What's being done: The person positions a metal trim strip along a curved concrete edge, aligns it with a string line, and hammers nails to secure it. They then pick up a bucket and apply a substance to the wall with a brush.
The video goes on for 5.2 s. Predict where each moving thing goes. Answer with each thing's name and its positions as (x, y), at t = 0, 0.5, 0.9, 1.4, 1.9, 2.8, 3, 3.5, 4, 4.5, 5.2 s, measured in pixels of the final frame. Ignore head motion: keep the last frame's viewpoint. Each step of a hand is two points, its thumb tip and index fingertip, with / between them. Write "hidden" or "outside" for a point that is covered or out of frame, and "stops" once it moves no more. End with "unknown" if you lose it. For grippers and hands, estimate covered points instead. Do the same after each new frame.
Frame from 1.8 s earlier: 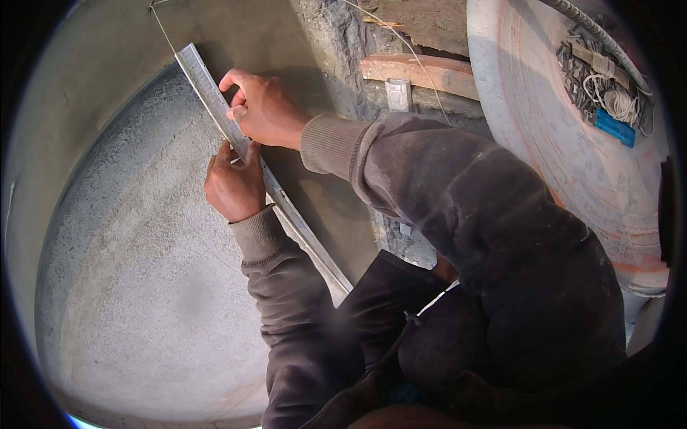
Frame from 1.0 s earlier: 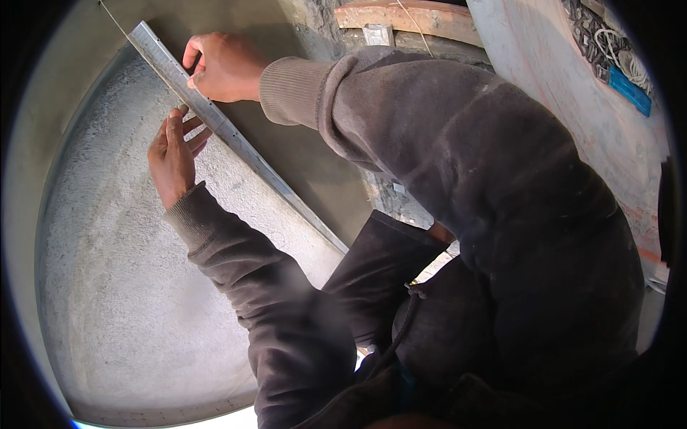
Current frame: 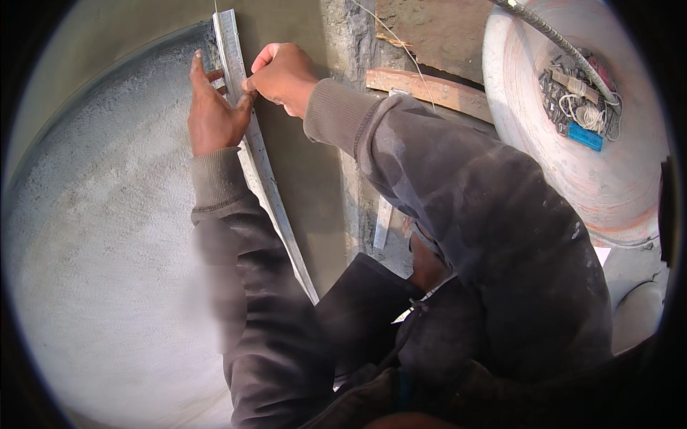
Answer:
claw hammer with orange handle: hidden hidden (527, 197) (527, 197) (518, 191) (361, 121) (340, 92) (355, 72) (358, 42) (297, 10) (287, 11)
long metal trim strip: (243, 109) (241, 88) (243, 79) hidden hidden (231, 66) (235, 62) (242, 82) (247, 96) stops
small steel nail: hidden hidden hidden hidden hidden (291, 79) (284, 49) (316, 33) (296, 6) (246, 32) (243, 33)
left hand: (250, 91)/(195, 58) (241, 80)/(206, 47) (240, 73)/(238, 47) unknown
right hand: (245, 87)/(255, 75) (369, 189)/(371, 180) (608, 95)/(608, 92) (613, 86)/(611, 84) (518, 237)/(515, 226) (297, 83)/(304, 80) (289, 48)/(299, 40) (325, 22)/(337, 22) (314, 8)/(309, 7) (263, 17)/(266, 15) (260, 20)/(259, 19)

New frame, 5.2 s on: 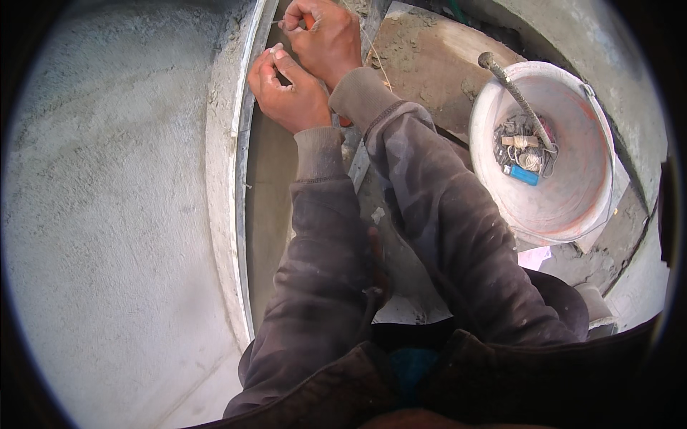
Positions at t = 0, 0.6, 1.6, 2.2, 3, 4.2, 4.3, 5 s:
claw hammer with orange handle: (310, 21) (317, 25) (351, 71) (339, 71) (342, 69) (370, 76) (353, 71) (371, 73)
small steel nail: (276, 23) (287, 23) (294, 21) hidden hidden hidden hidden (288, 16)
left hand: (282, 51)/(275, 48) (273, 24)/(286, 18) (274, 21)/(284, 16) (274, 20)/(282, 16) (287, 22)/(294, 23) (278, 20)/(287, 22) stops
right hand: (298, 17)/(299, 16) (292, 26)/(296, 26) (338, 96)/(334, 111) (319, 95)/(324, 94) (321, 96)/(325, 91) (323, 93)/(325, 89) (323, 93)/(324, 89) (333, 88)/(330, 89)

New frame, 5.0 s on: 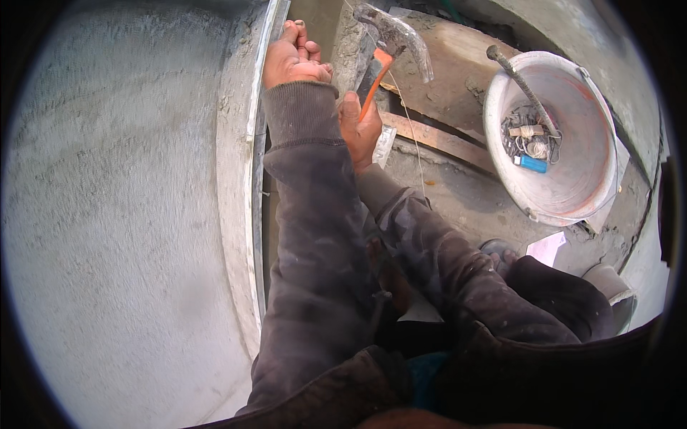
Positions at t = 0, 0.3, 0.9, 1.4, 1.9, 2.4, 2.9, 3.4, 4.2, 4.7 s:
claw hammer with orange handle: (375, 79) (358, 77) (349, 73) (347, 74) (352, 77) (376, 118) (429, 229) (425, 231) (445, 236) (445, 236)
left hand: (285, 25)/(296, 28) (284, 26)/(295, 30) (285, 24)/(296, 26) (287, 23)/(296, 26) (286, 22)/(292, 23) (279, 39)/(296, 36) (292, 45)/(305, 39) (240, 68)/(209, 54) (243, 98)/(212, 79) (249, 101)/(212, 77)
right hand: (346, 90)/(341, 93) (337, 93)/(334, 94) (338, 92)/(335, 94) (336, 92)/(334, 92) (340, 98)/(336, 101) (367, 140)/(377, 142) (445, 243)/(443, 229) (437, 249)/(435, 233) (539, 136)/(540, 135) (560, 140)/(563, 140)

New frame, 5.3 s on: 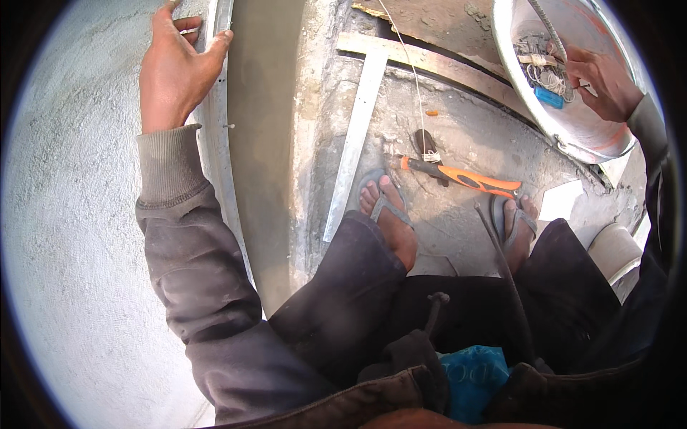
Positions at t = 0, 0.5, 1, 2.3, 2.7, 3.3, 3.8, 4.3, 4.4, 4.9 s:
claw hammer with orange handle: (453, 175) (453, 175) (453, 175) (453, 175) (442, 173) (314, 96) (313, 91) (302, 89) (287, 94) (283, 93)
left hand: (223, 32)/(177, 3) (229, 39)/(189, 7) (228, 39)/outside (227, 20)/(230, 8) (224, 17)/(230, 8) (230, 19)/(233, 9) (222, 20)/(231, 13) (225, 20)/(228, 13) (222, 20)/(227, 12) outside
right hand: (579, 77)/(575, 78) (263, 8)/(273, 7) (248, 20)/(256, 24) (286, 40)/(290, 27) (457, 186)/(456, 166) (289, 110)/(291, 125) (286, 104)/(287, 117) (274, 108)/(281, 126) (267, 111)/(277, 129) (265, 114)/(274, 127)

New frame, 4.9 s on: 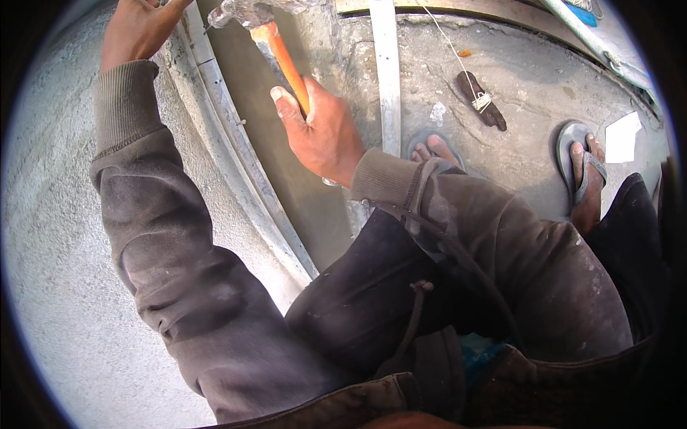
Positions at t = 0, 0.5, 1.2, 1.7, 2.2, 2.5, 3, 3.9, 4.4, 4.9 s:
claw hammer with orange handle: (288, 73) (320, 64) (289, 64) (286, 62) (298, 61) (287, 61) (290, 64) hidden hidden hidden
left hand: outside (196, 5)/(169, 4) (197, 4)/(167, 4) (195, 6)/(169, 3) (197, 4)/(169, 3) (195, 5)/(166, 3) (196, 6)/(167, 2) outside outside (575, 0)/(574, 1)
right hand: (275, 99)/(292, 110) (289, 84)/(300, 102) (278, 91)/(298, 106) (278, 87)/(296, 101) (288, 83)/(302, 99) (278, 88)/(297, 102) (282, 93)/(302, 105) outside unknown

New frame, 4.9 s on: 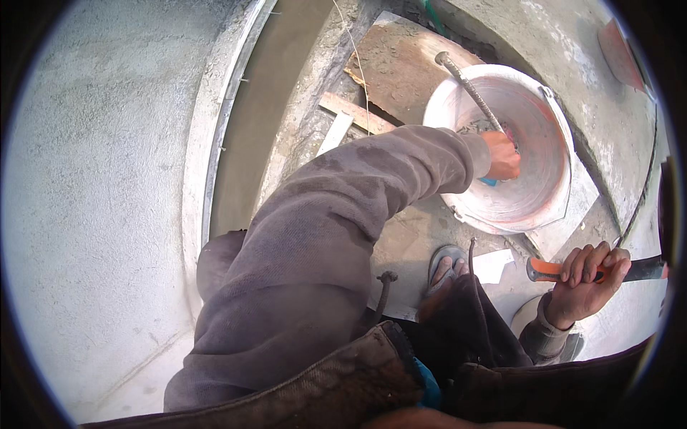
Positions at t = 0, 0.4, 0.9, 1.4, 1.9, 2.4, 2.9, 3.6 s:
claw hammer with orange handle: (623, 270) hidden (473, 377) (459, 360) (459, 363) (461, 361) (471, 375) (338, 424)
left hand: (496, 165)/(496, 165) (547, 209)/(538, 202) (482, 164)/(480, 157) (488, 162)/(484, 156) (492, 163)/(486, 158) (470, 176)/(453, 172) (355, 384)/(382, 376) outside
right hand: (626, 260)/(607, 256) (660, 249)/(646, 257) (455, 371)/(451, 382) (438, 361)/(428, 368) (442, 357)/(432, 364) (455, 352)/(445, 357) (465, 363)/(461, 366) (331, 418)/(337, 419)

